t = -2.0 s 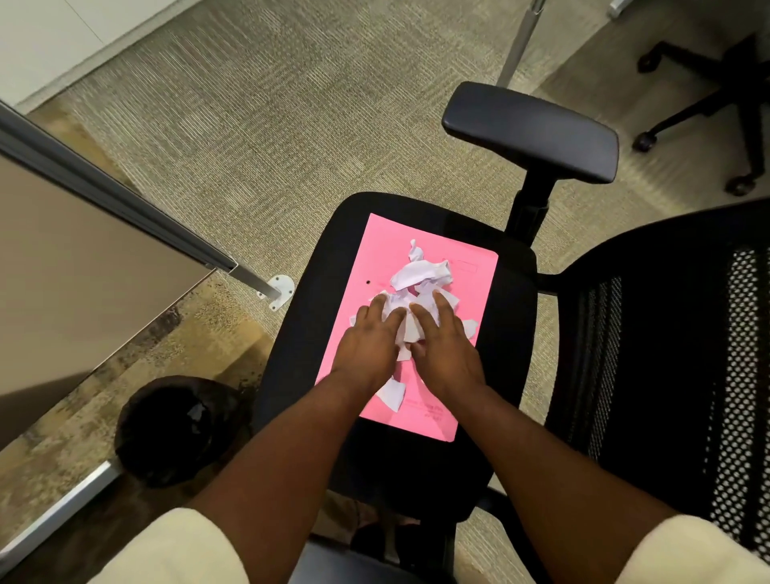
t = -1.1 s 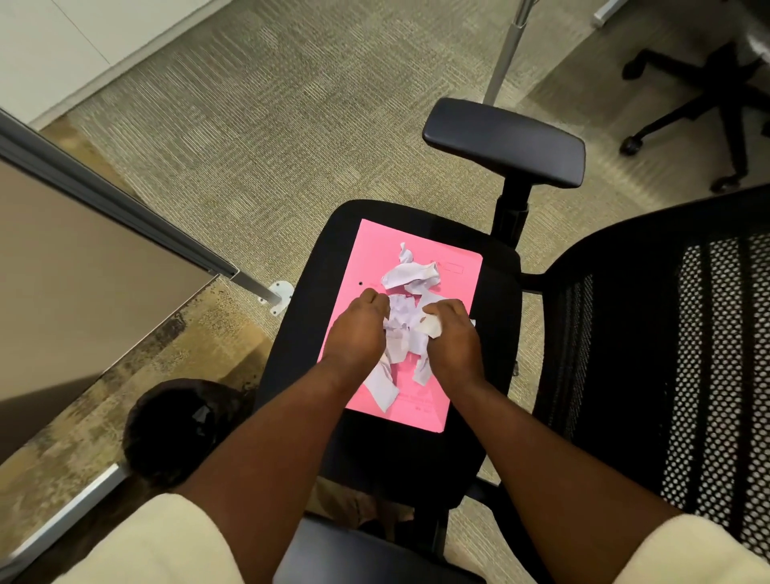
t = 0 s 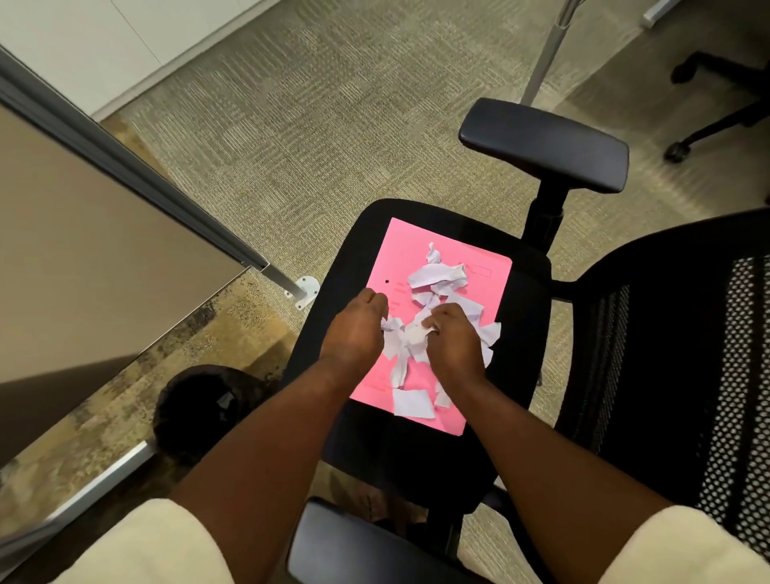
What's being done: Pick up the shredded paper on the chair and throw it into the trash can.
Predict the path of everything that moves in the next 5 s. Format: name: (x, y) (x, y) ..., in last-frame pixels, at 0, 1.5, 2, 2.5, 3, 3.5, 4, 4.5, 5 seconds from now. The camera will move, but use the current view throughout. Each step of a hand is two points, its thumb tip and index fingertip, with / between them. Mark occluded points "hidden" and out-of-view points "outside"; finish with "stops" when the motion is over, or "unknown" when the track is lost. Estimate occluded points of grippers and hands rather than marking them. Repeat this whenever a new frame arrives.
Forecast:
bunch of crumpled white paper scraps: (390, 331) (411, 281) (331, 308) (197, 381) (139, 428) (182, 411) (200, 413) (225, 406) (225, 406)
bunch of torn white paper scraps: (420, 332) (432, 338) (358, 330) (190, 385) (102, 439) (154, 420) (171, 423) hidden hidden
left hand: (366, 325)/(381, 316) (386, 293)/(393, 288) (294, 348)/(297, 339) (116, 446)/(119, 442) (37, 511)/(42, 499) (118, 455)/(123, 448) (149, 439)/(151, 427) (131, 462)/(133, 441) (67, 484)/(23, 454)
right hand: (437, 331)/(431, 320) (454, 352)/(440, 343) (373, 346)/(354, 341) (217, 399)/(196, 396) (123, 444)/(106, 442) (168, 421)/(154, 421) (181, 418)/(166, 412) (150, 433)/(135, 415) (85, 474)/(78, 421)

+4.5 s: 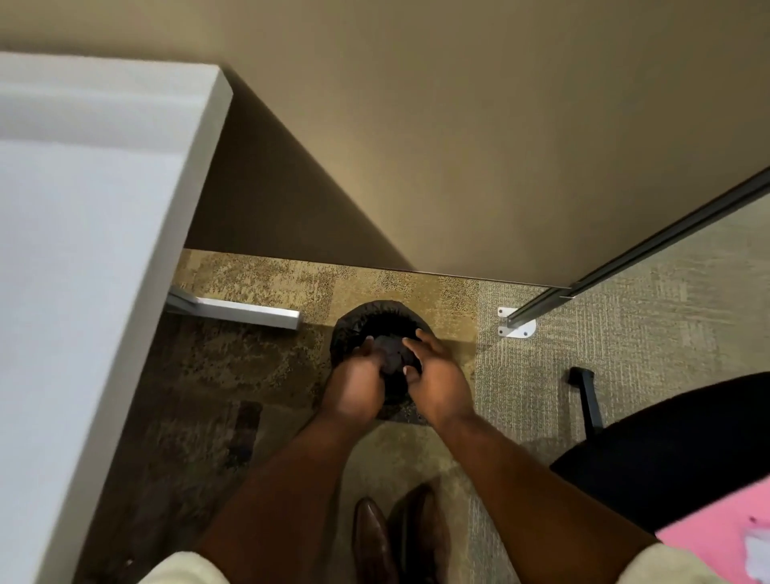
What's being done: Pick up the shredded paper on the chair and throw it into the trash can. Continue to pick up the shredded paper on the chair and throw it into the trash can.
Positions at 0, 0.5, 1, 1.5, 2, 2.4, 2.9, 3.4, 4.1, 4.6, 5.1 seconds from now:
left hand: (377, 375)/(386, 356) (434, 406)/(415, 332) (548, 531)/(526, 383) outside outside outside outside outside outside outside outside
right hand: (411, 366)/(407, 336) (450, 410)/(478, 349) (597, 532)/(669, 432) outside outside outside outside outside outside outside outside

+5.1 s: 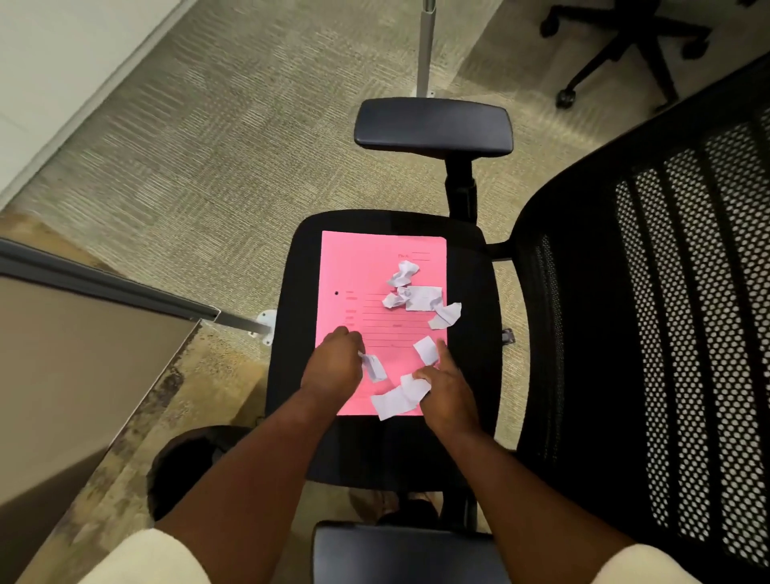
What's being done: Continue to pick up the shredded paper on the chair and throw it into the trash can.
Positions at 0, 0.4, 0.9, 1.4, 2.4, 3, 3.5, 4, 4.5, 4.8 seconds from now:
bunch of torn white paper scraps: (371, 366) (369, 397) (377, 389) (335, 381) outside (139, 555) (163, 506) hidden hidden hidden
bunch of torn white paper scraps: (416, 385) (408, 368) (427, 357) (359, 351) (126, 565) (143, 537) (158, 501) hidden hidden hidden
left hand: (357, 356)/(361, 352) (353, 385)/(357, 379) (360, 382)/(365, 379) (298, 386)/(308, 380) outside outside/(94, 582) (136, 531)/(129, 521) (135, 553)/(105, 545) outside outside
right hand: (421, 388)/(409, 360) (423, 369)/(415, 352) (438, 367)/(428, 355) (362, 354)/(359, 346) (143, 566)/(118, 567) (151, 528)/(136, 531) (165, 505)/(149, 495) (152, 527)/(135, 507) outside/(63, 556) outside

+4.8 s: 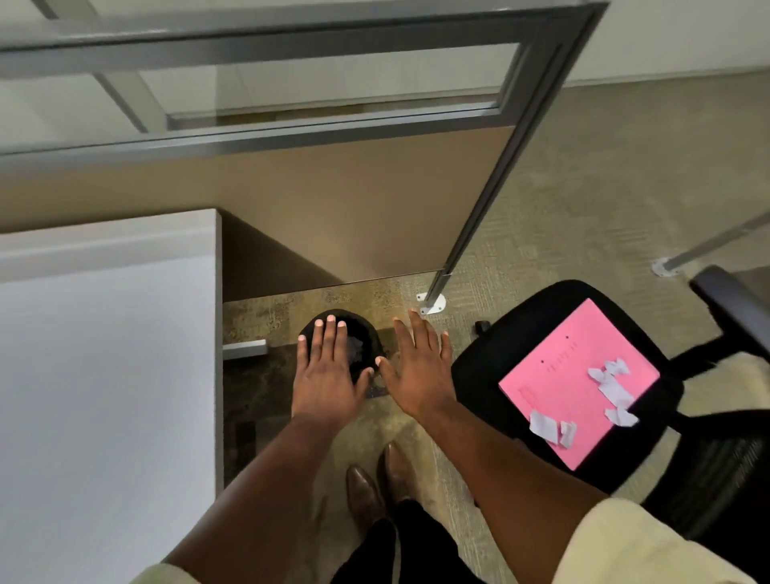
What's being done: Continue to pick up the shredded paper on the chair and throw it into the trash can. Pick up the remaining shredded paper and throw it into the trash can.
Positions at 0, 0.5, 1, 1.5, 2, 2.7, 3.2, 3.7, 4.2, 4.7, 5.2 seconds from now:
bunch of small crumpled paper scraps: (612, 382) (612, 382) (612, 382) (612, 382) (612, 382) (615, 380) (595, 377) (570, 374) (615, 386) (606, 396) (565, 388)
bunch of small white paper scraps: (551, 430) (551, 430) (551, 430) (551, 430) (551, 430) (551, 430) (554, 426) (534, 423) (571, 424) (598, 431) (602, 417)
left hand: (371, 362)/(337, 321) (438, 384)/(412, 320) (556, 371)/(548, 310) (605, 388)/(607, 333) (600, 396)/(608, 354) (603, 381)/(624, 377) (593, 377)/(597, 375) (566, 378)/(572, 373) (609, 387)/(620, 383) (607, 393)/(612, 392) (565, 379)/(570, 385)
right hand: (382, 355)/(401, 318) (474, 370)/(507, 329) (579, 377)/(617, 352) (624, 394)/(665, 382) (595, 420)/(634, 417) (568, 422)/(605, 424) (568, 415)/(608, 413) (547, 427)/(554, 413) (585, 430)/(586, 424) (605, 436)/(610, 435) (609, 420)/(610, 415)

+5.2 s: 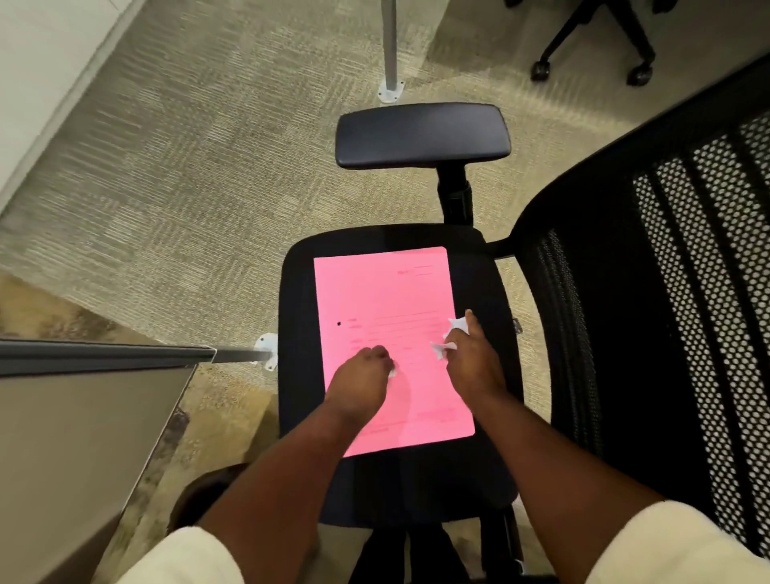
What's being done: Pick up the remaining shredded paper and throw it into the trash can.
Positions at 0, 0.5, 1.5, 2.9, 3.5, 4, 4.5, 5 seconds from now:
bunch of small crumpled paper scraps: (390, 370) (380, 375) outside outside hidden hidden hidden hidden
bunch of small white paper scraps: (446, 346) (434, 351) (215, 523) outside (177, 575) hidden hidden hidden
left hand: (375, 373)/(389, 364) (366, 375)/(381, 362) outside/(182, 561) outside outside outside outside outside
right hand: (450, 351)/(447, 341) (444, 357)/(438, 344) (237, 534)/(216, 512) outside (184, 574)/(155, 573) outside outside outside

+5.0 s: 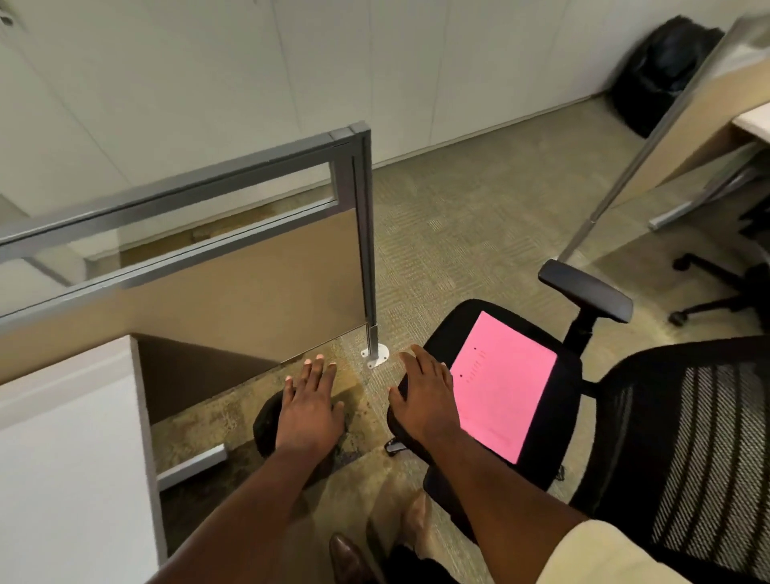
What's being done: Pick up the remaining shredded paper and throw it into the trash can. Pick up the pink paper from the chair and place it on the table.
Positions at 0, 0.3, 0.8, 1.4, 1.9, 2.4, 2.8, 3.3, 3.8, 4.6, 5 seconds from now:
pink paper folder: (498, 384) (498, 384) (498, 384) (498, 384) (498, 384) (487, 390) (492, 372) (499, 354) (479, 319) (403, 321) (252, 381)
left hand: (342, 395)/(331, 356) (386, 377)/(379, 339) (439, 377)/(437, 342) (468, 385)/(465, 352) (464, 393)/(459, 363) (457, 379)/(459, 353) (455, 371)/(457, 365) (456, 357)/(462, 349) (435, 343)/(440, 336) (339, 435)/(322, 404) outside
right hand: (394, 387)/(404, 352) (431, 378)/(443, 346) (485, 387)/(505, 364) (514, 414)/(537, 402) (504, 419)/(529, 415) (521, 422)/(543, 409) (536, 413)/(551, 397) (554, 382)/(563, 373) (549, 346)/(558, 328) (507, 351)/(514, 316) (368, 375)/(371, 312)

